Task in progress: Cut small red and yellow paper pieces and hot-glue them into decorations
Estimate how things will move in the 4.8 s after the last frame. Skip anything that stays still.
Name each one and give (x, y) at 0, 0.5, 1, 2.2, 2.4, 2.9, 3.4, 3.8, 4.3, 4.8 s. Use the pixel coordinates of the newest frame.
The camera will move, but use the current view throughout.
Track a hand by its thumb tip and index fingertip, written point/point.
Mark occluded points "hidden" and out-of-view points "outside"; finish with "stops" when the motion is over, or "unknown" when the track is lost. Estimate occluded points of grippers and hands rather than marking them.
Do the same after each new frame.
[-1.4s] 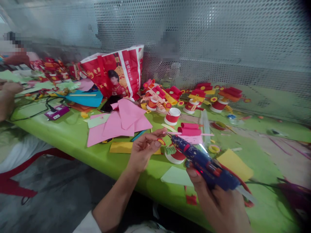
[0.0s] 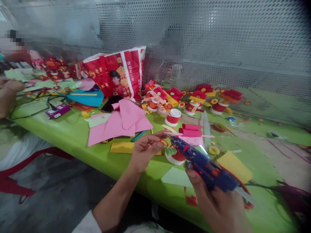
blue hot glue gun: (204, 167) (204, 167) hidden (205, 168) (205, 168) (210, 170) (257, 191) (245, 192) (231, 183) (222, 182)
red and yellow paper disc: (164, 143) (164, 143) (164, 142) (164, 143) (164, 143) (164, 143) (159, 140) (157, 137) (156, 136) (165, 143)
left hand: (163, 144)/(161, 143) (163, 144)/(161, 143) (163, 144)/(161, 143) (163, 144)/(161, 143) (163, 145)/(161, 143) (163, 144)/(162, 143) (161, 141)/(158, 141) (158, 139)/(155, 137) (157, 139)/(155, 137) (163, 143)/(161, 144)

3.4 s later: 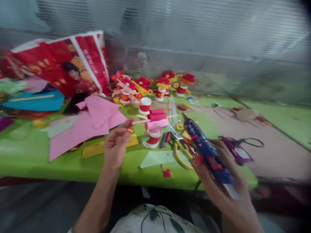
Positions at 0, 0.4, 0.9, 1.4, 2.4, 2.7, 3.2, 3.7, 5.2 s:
blue hot glue gun: (206, 150) (202, 153) (194, 149) (186, 151) hidden hidden hidden hidden hidden
red and yellow paper disc: (130, 131) (127, 128) (127, 127) (135, 132) (134, 125) (135, 125) (134, 124) (133, 124) (134, 121)
left hand: (132, 131)/(130, 132) (129, 130)/(126, 128) (128, 130)/(126, 128) (134, 133)/(132, 134) (132, 127)/(132, 131) (134, 125)/(134, 131) (132, 124)/(132, 130) (132, 125)/(132, 131) (135, 125)/(128, 118)
right hand: (197, 161)/(197, 148) (206, 164)/(207, 148) (200, 158)/(198, 144) (193, 151)/(190, 142) (141, 119)/(142, 122) (141, 120)/(141, 122) (140, 120)/(142, 123) (138, 121)/(141, 123) (147, 122)/(141, 115)

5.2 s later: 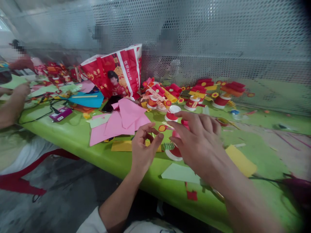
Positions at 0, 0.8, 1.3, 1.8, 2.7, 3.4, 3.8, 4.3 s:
left hand: (162, 133)/(155, 124) (153, 142)/(148, 136) (166, 145)/(161, 138) (150, 141)/(140, 156) (136, 142)/(136, 160) (135, 144)/(136, 163) (189, 182)/(187, 183) (188, 179)/(185, 179)
right hand: (175, 132)/(169, 124) (253, 205)/(250, 198) (241, 212)/(243, 214) unknown

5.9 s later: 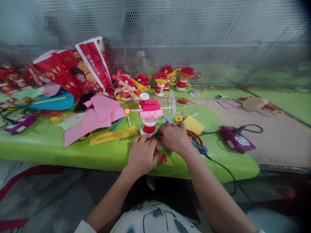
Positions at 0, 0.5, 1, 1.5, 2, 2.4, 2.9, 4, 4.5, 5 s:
red and yellow paper disc: hidden hidden hidden hidden (163, 141) (165, 141) (166, 145) (169, 140) stops
left hand: (155, 150)/(157, 146) (156, 150)/(156, 147) (157, 150)/(157, 146) (157, 148)/(157, 145) (163, 143)/(162, 142) (164, 139)/(162, 143) (166, 145)/(164, 147) (169, 141)/(168, 146) (170, 143)/(169, 145) (171, 140)/(169, 144)
right hand: (161, 134)/(163, 136) (162, 135)/(163, 136) (163, 135)/(162, 136) (164, 133)/(164, 136) (164, 142)/(165, 143) (165, 143)/(166, 145) (167, 145)/(168, 150) (172, 142)/(170, 144) (173, 142)/(172, 146) (175, 141)/(173, 144)

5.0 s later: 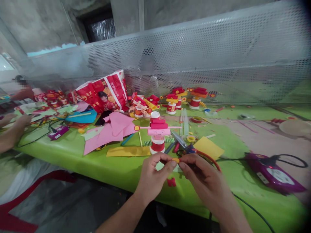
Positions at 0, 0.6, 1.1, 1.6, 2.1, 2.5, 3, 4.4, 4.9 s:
left hand: (176, 161)/(175, 164) (176, 160)/(175, 162) (178, 164)/(177, 165) (177, 162)/(177, 166) (176, 159)/(175, 161) (176, 161)/(176, 162) (170, 157)/(176, 165) (174, 161)/(174, 166) (175, 164)/(176, 165)

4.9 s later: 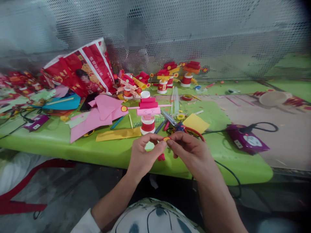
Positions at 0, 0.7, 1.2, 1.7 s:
blue hot glue gun: (180, 128) (180, 128) (180, 128) (184, 138)
left hand: (165, 140)/(165, 142) (168, 141)/(166, 141) (163, 142)/(159, 146) (163, 143)/(158, 145)
right hand: (166, 140)/(167, 142) (171, 138)/(168, 143) (200, 143)/(198, 142) (193, 148)/(189, 136)

